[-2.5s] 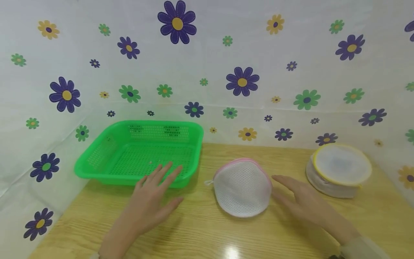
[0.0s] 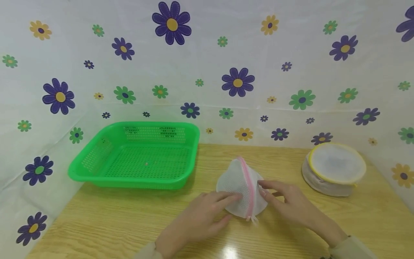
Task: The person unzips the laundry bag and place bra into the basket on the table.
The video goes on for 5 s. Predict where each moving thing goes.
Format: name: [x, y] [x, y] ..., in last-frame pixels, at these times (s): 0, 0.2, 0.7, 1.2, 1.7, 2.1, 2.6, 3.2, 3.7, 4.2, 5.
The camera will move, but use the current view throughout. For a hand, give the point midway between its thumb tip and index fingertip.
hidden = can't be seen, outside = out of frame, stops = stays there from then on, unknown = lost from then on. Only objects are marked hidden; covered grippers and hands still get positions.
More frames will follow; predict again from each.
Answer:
left hand: [229, 201] [234, 204] [233, 201] [239, 193] [240, 193] [241, 190] [241, 189] [241, 190] stops
right hand: [249, 184] [249, 184] [253, 181] [248, 181] [250, 182] [253, 189] [251, 209] [253, 208] [254, 206] [255, 202] [254, 201]

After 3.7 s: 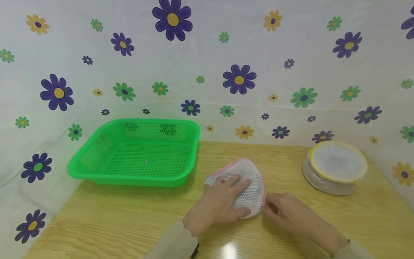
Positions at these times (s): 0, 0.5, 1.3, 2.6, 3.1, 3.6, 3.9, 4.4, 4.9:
right hand: [254, 204] [256, 201] [255, 199] [256, 194] [256, 194] [257, 191] [258, 190] stops

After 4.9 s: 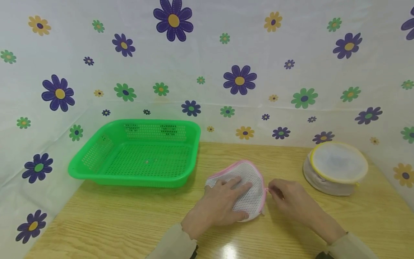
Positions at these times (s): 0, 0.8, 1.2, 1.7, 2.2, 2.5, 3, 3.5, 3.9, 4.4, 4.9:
left hand: [241, 193] [241, 194] [241, 195] [239, 198] [237, 188] [243, 185] [244, 188] [244, 190] stops
right hand: [258, 187] [259, 187] [260, 185] [261, 183] [256, 196] [254, 196] [257, 199] [258, 198] stops

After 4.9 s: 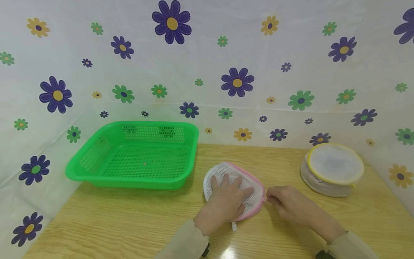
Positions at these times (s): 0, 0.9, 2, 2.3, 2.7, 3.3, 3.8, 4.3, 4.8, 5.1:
right hand: [258, 197] [258, 193] [259, 193] [259, 193] [259, 192] [259, 190] [259, 188] stops

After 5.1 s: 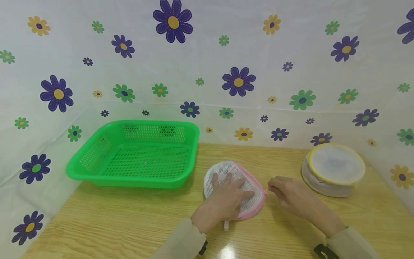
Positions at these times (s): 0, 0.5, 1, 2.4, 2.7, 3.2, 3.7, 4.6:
left hand: [238, 196] [238, 197] [237, 199] [234, 185] [234, 185] unknown
right hand: [259, 186] [258, 185] [258, 188] [247, 202] [247, 198] [248, 195] stops

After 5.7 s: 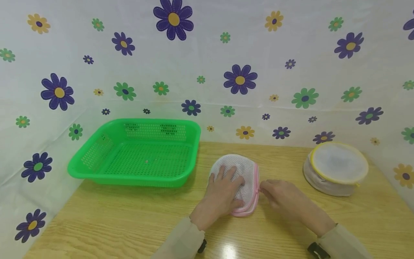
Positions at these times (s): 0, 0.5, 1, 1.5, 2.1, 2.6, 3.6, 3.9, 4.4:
right hand: [251, 188] [251, 184] [251, 183] [250, 180] [250, 178] [250, 177] [251, 174] stops

